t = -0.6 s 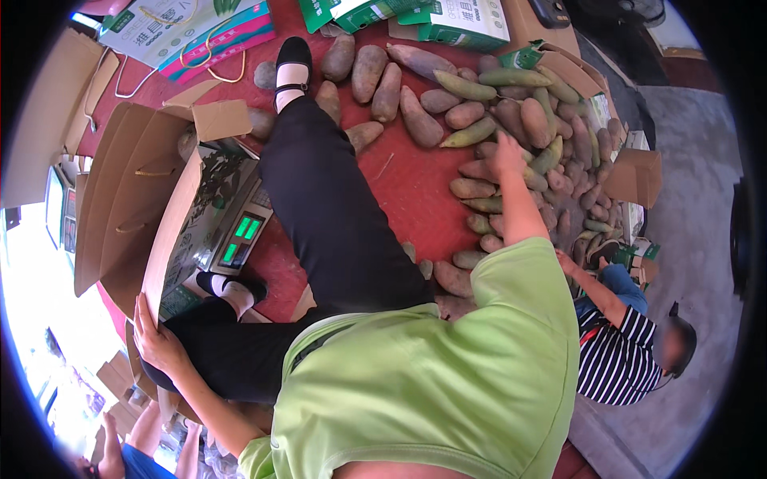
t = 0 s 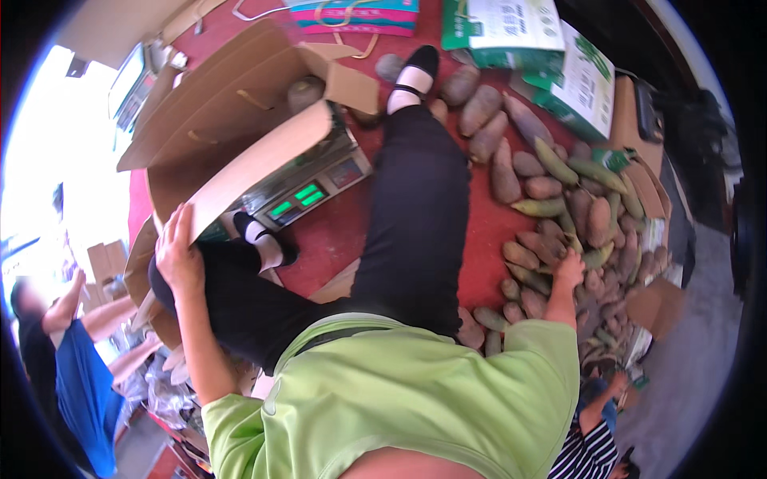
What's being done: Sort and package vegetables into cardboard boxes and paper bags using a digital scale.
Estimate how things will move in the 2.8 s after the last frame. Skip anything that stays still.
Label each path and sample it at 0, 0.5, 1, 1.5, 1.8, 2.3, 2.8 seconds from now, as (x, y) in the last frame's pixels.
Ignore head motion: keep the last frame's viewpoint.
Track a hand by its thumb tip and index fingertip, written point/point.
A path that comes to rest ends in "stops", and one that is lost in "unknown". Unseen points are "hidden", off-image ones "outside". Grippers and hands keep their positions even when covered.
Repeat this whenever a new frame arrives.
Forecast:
thick pale green cucumber: (556, 235) (574, 185) (255, 61) (207, 158) (197, 189) hidden hidden
left hand: (182, 245)/(186, 205) (189, 234)/(190, 207) (192, 228)/(191, 205) (201, 226)/(196, 206) (198, 227)/(193, 205) (178, 246)/(181, 208) (175, 240)/(181, 203)
right hand: (560, 261)/(568, 251) (585, 181)/(589, 178) (269, 51)/(271, 19) (248, 99)/(244, 75) (484, 72)/(482, 65) (500, 225)/(508, 220) (503, 201)/(517, 195)

